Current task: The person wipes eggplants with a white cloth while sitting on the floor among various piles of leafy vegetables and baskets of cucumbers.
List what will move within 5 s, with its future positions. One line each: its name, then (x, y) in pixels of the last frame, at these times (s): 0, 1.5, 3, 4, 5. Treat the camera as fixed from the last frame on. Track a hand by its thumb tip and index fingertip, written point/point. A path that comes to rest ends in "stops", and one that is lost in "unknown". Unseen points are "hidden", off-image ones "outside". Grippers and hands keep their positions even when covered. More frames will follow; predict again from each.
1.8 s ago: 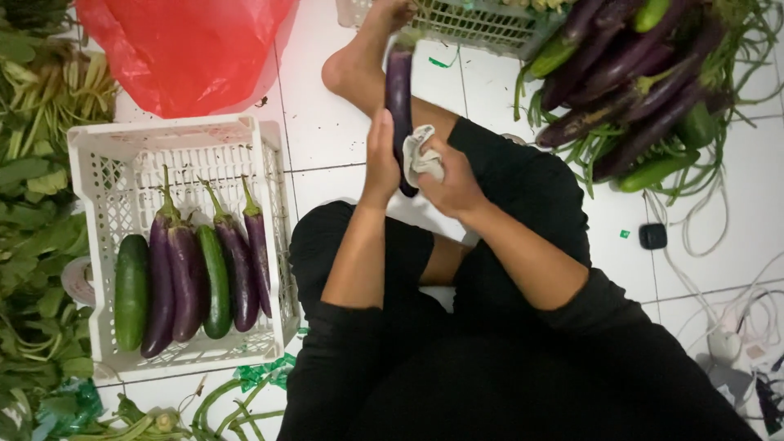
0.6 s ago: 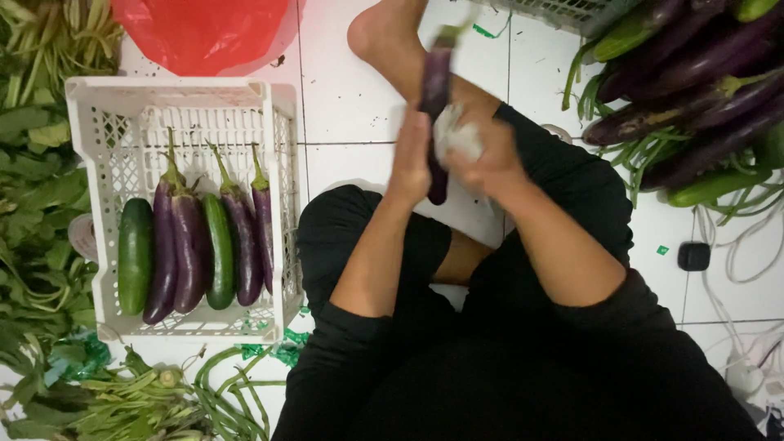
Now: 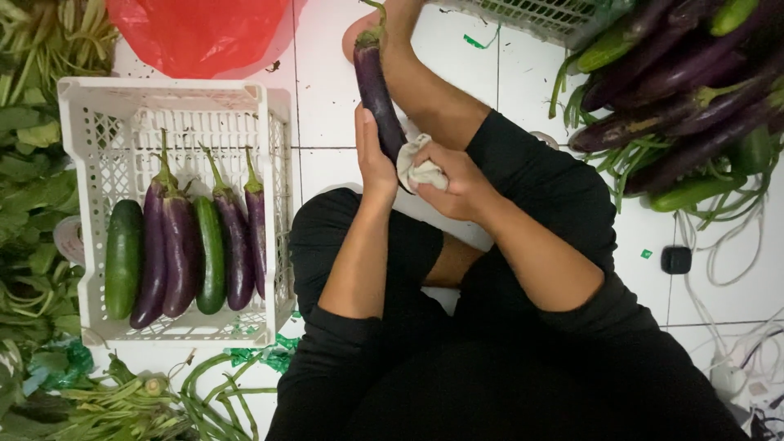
long purple eggplant: (381, 108) (417, 119) (429, 140) (425, 144) (417, 143)
white cloth: (420, 164) (428, 133) (505, 144) (492, 151) (501, 129)
left hand: (364, 118)/(377, 92) (405, 121)/(408, 101) (447, 142)/(442, 122) (439, 135)/(451, 123) (454, 147)/(455, 117)
right hand: (414, 181)/(413, 165) (427, 151)/(430, 127) (530, 117)/(510, 124) (498, 160)/(484, 143) (507, 112)/(493, 125)

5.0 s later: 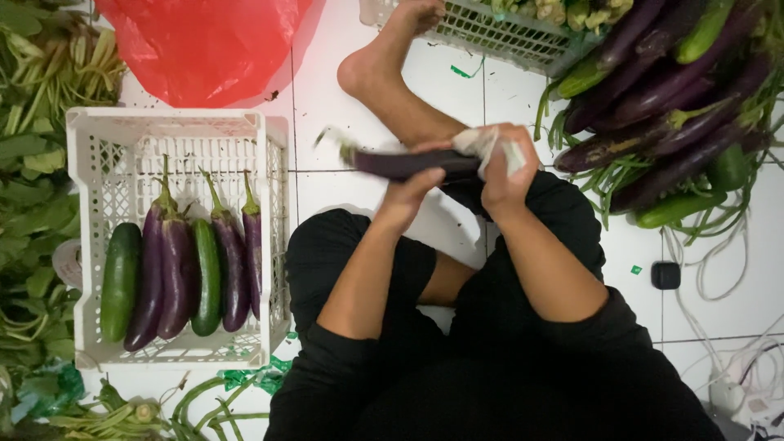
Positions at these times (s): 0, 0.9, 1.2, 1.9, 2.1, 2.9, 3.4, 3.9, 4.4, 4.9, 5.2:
long purple eggplant: (412, 164) (427, 188) (378, 157) (459, 150) (413, 136) (382, 139) (408, 143) (439, 154) (432, 151) (412, 144) (410, 143)
white cloth: (490, 149) (472, 131) (461, 218) (488, 111) (424, 159) (412, 173) (436, 152) (460, 138) (449, 139) (431, 138) (431, 143)
left hand: (446, 167)/(446, 140) (472, 185)/(463, 145) (432, 158)/(417, 134) (446, 161)/(452, 135) (403, 137)/(401, 116) (368, 141)/(376, 121) (389, 145)/(396, 125) (433, 146)/(434, 122) (423, 147)/(426, 117) (404, 139)/(400, 120) (421, 135)/(400, 115)
right hand: (495, 134)/(482, 146) (472, 129)/(463, 134) (434, 159)/(425, 168) (477, 121)/(490, 105) (417, 174)/(418, 158) (400, 183)/(407, 167) (424, 152)/(428, 142) (446, 135)/(454, 121) (433, 144)/(446, 121) (427, 149)/(420, 119) (428, 151)/(419, 120)

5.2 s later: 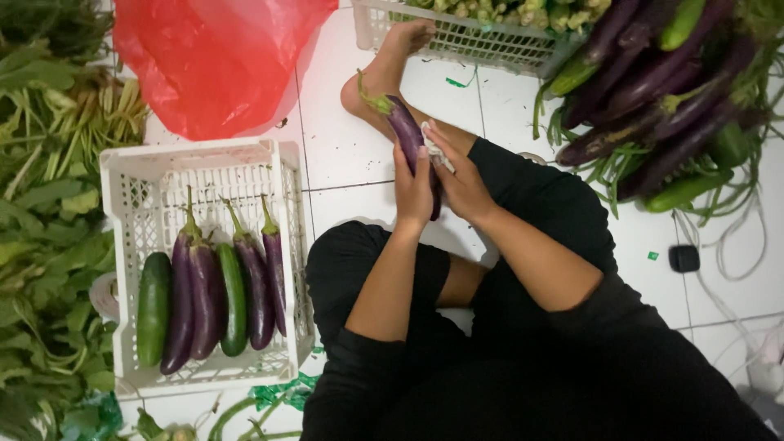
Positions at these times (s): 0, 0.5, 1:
long purple eggplant: (415, 151) (395, 156) (419, 166)
white cloth: (435, 148) (495, 159) hidden
left hand: (425, 141)/(403, 126) (402, 153)/(396, 135) (426, 168)/(418, 146)
right hand: (432, 156)/(422, 129) (488, 147)/(464, 148) (553, 181)/(577, 197)

